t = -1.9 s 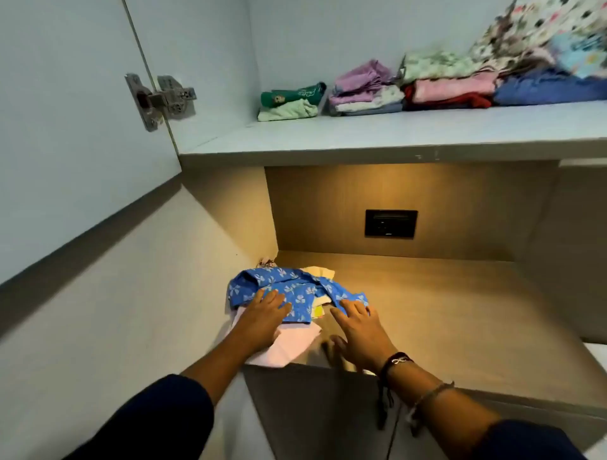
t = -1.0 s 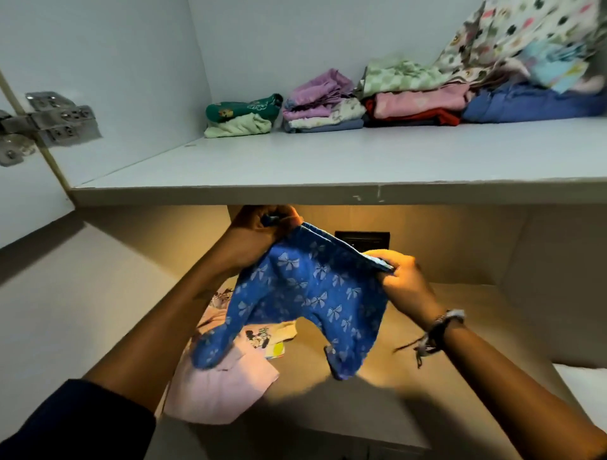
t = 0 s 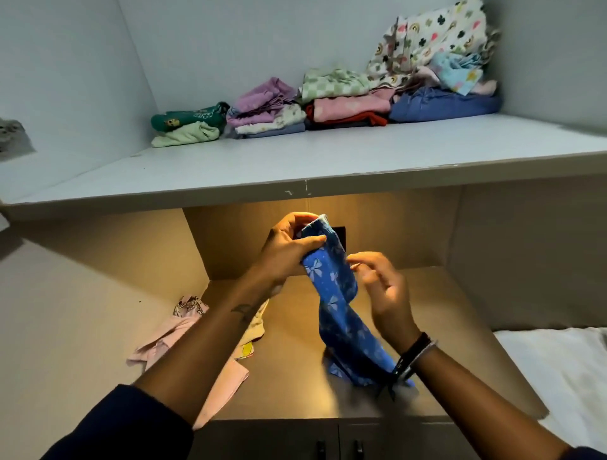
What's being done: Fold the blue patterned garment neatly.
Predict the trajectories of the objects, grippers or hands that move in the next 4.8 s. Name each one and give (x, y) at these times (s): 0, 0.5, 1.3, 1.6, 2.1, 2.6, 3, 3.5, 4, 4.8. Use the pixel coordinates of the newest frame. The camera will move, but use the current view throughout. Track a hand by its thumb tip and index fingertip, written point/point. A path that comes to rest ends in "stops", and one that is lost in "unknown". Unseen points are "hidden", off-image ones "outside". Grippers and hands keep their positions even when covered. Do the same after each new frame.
blue bow-patterned pants: (340, 308) (268, 341) (326, 349) (344, 363) (387, 346) (404, 353) (394, 350) (420, 374) (414, 364) (467, 361)
left hand: (325, 240)/(321, 224) (258, 235)/(267, 225) (238, 326)/(241, 312) (268, 371)/(260, 360) (415, 351)/(382, 316) (356, 329)/(342, 343) (354, 327)/(353, 332) (420, 323)/(414, 330) (387, 338)/(380, 333) (436, 350)/(431, 327)
right hand: (359, 266)/(347, 256) (287, 349)/(257, 346) (383, 340)/(384, 343) (401, 333)/(403, 325) (422, 334)/(421, 327) (336, 376)/(359, 353) (372, 362)/(374, 371) (441, 379)/(436, 381) (423, 362)/(439, 368) (484, 385)/(486, 356)

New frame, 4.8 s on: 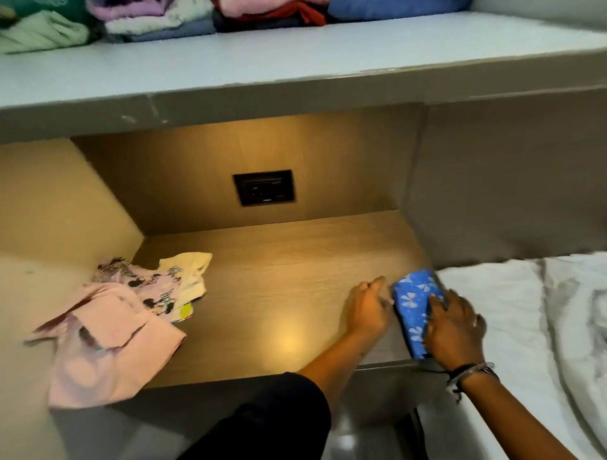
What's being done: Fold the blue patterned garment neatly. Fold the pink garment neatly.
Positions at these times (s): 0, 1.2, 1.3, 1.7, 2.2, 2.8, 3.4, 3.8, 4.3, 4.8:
blue bow-patterned pants: (415, 308) (384, 332) stops
pink T-shirt: (106, 341) (151, 289) (185, 293) (258, 285) (251, 292) (283, 226) (294, 331) (291, 319) (295, 313) (289, 337)
left hand: (386, 301)/(383, 278) (99, 229)/(96, 235) (123, 227)/(116, 230) (214, 219)/(215, 231) (242, 215)/(269, 214) (265, 166)/(255, 172) (296, 379)/(292, 373) (274, 289)/(272, 284) (278, 380)/(291, 320) (278, 339)/(276, 337)
right hand: (429, 331)/(434, 303) (220, 231)/(226, 231) (235, 242)/(245, 221) (289, 210)/(308, 232) (259, 222)/(267, 231) (319, 147)/(295, 154) (329, 346)/(323, 352) (316, 280)/(315, 279) (299, 374)/(303, 323) (315, 344)/(312, 342)

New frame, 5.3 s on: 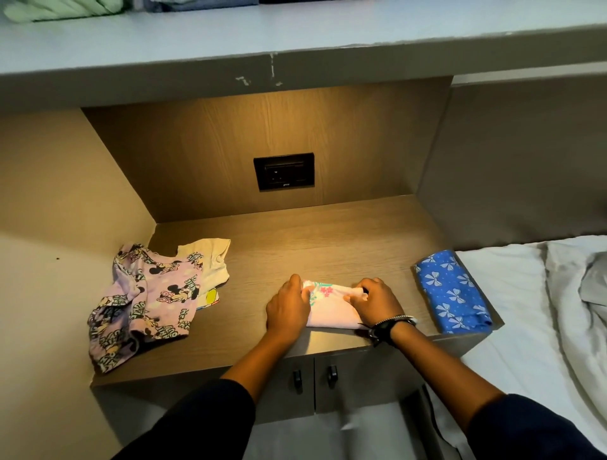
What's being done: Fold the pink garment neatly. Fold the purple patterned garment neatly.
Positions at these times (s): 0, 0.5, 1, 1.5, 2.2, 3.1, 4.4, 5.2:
pink T-shirt: (333, 305) (332, 309) (426, 280) (464, 283) hidden (453, 297) stops
purple Minnie Mouse garment: (147, 301) (147, 301) (147, 301) (147, 301) (151, 296) (152, 307) (318, 215) (323, 303)
left hand: (308, 286)/(299, 289) (309, 310)/(297, 321) (404, 256)/(401, 256) (433, 286)/(422, 260) (136, 352)/(116, 320) (153, 351)/(149, 335) (288, 203)/(296, 175) (303, 302)/(297, 304)
right hand: (347, 295)/(353, 293) (332, 313)/(336, 295) (412, 273)/(418, 272) (460, 287)/(472, 272) (172, 346)/(175, 321) (198, 275)/(196, 277) (326, 156)/(317, 149) (341, 274)/(334, 278)

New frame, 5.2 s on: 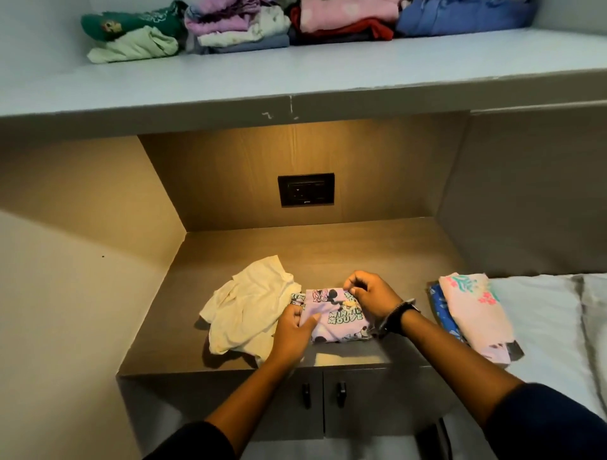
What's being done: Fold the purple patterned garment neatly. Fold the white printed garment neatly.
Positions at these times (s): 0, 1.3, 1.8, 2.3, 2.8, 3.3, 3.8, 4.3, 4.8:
purple Minnie Mouse garment: (334, 315) (504, 288) (489, 304) (449, 301) stops
white printed T-shirt: (251, 308) (251, 308) (251, 308) (239, 300) (246, 287) (257, 273) (275, 304) (313, 307) (306, 301)
left hand: (315, 314)/(309, 315) (469, 286)/(461, 280) (439, 296)/(416, 287) (227, 338)/(224, 320) (216, 296)/(215, 289) (216, 250)/(205, 252) (246, 309)/(231, 299) (269, 291)/(260, 278) (259, 290)/(263, 298)
right hand: (354, 289)/(347, 292) (494, 284)/(481, 272) (491, 301)/(499, 277) (276, 314)/(268, 302) (265, 258)/(258, 246) (310, 211)/(302, 215) (335, 262)/(338, 269) (351, 271)/(355, 264) (350, 318)/(352, 320)

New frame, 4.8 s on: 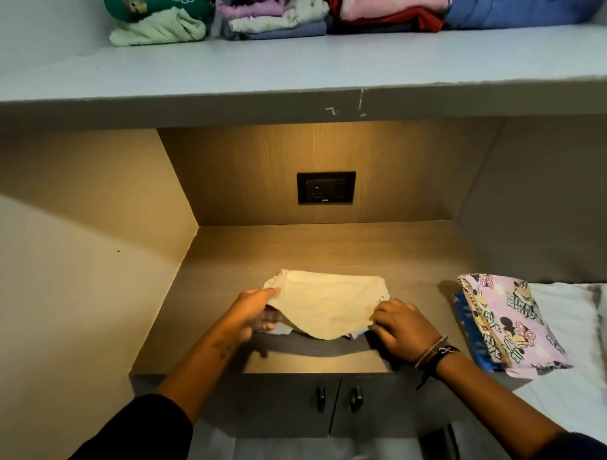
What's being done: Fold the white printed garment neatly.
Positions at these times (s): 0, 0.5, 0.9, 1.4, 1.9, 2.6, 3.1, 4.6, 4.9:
white printed T-shirt: (325, 304) (317, 301) (332, 302) (324, 216) (332, 318) (331, 322) (343, 314) (335, 325) (334, 328)
left hand: (278, 291)/(282, 300) (261, 239)/(271, 243) (261, 252)/(274, 260) (262, 165)/(269, 168) (267, 362)/(274, 365) (297, 294)/(294, 290) (336, 418)/(343, 357) (335, 405)/(340, 348) (316, 371)/(321, 356)
right hand: (372, 324)/(373, 326) (376, 256)/(372, 259) (389, 246)/(387, 260) (407, 151)/(396, 158) (403, 344)/(410, 355) (369, 302)/(380, 294) (346, 288)/(345, 277) (370, 393)/(359, 351) (365, 369)/(363, 359)

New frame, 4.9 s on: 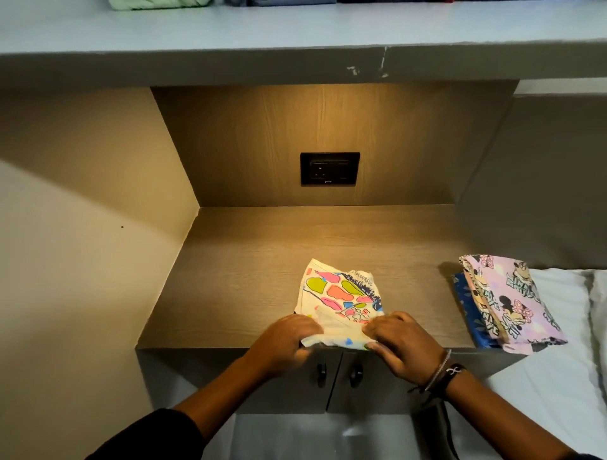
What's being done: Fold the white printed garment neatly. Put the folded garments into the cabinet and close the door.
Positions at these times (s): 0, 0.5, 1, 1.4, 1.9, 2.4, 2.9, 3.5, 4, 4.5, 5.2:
blue bow-patterned pants: (469, 311) (469, 311) (469, 311) (469, 311) (469, 311) (469, 311) (489, 317) hidden outside outside hidden
pink T-shirt: (518, 349) (518, 349) (518, 349) (518, 349) (518, 349) (504, 365) (490, 383) (569, 242) outside outside hidden
purple Minnie Mouse garment: (510, 301) (510, 301) (510, 301) (510, 301) (510, 301) (510, 301) (508, 377) (601, 203) outside outside hidden
white printed T-shirt: (339, 304) (335, 301) (337, 287) (331, 288) (396, 281) (508, 296) (511, 323) hidden outside outside hidden
left hand: (320, 345)/(325, 332) (316, 274)/(311, 279) (314, 277)/(306, 266) (312, 287)/(296, 304) (384, 265)/(393, 265) (503, 295)/(458, 275) (515, 331)/(498, 327) unknown
right hand: (367, 344)/(365, 335) (360, 281)/(370, 294) (325, 332)/(327, 295) (338, 290)/(352, 271) (403, 283)/(402, 279) (520, 296)/(538, 298) (513, 329)/(503, 336) unknown

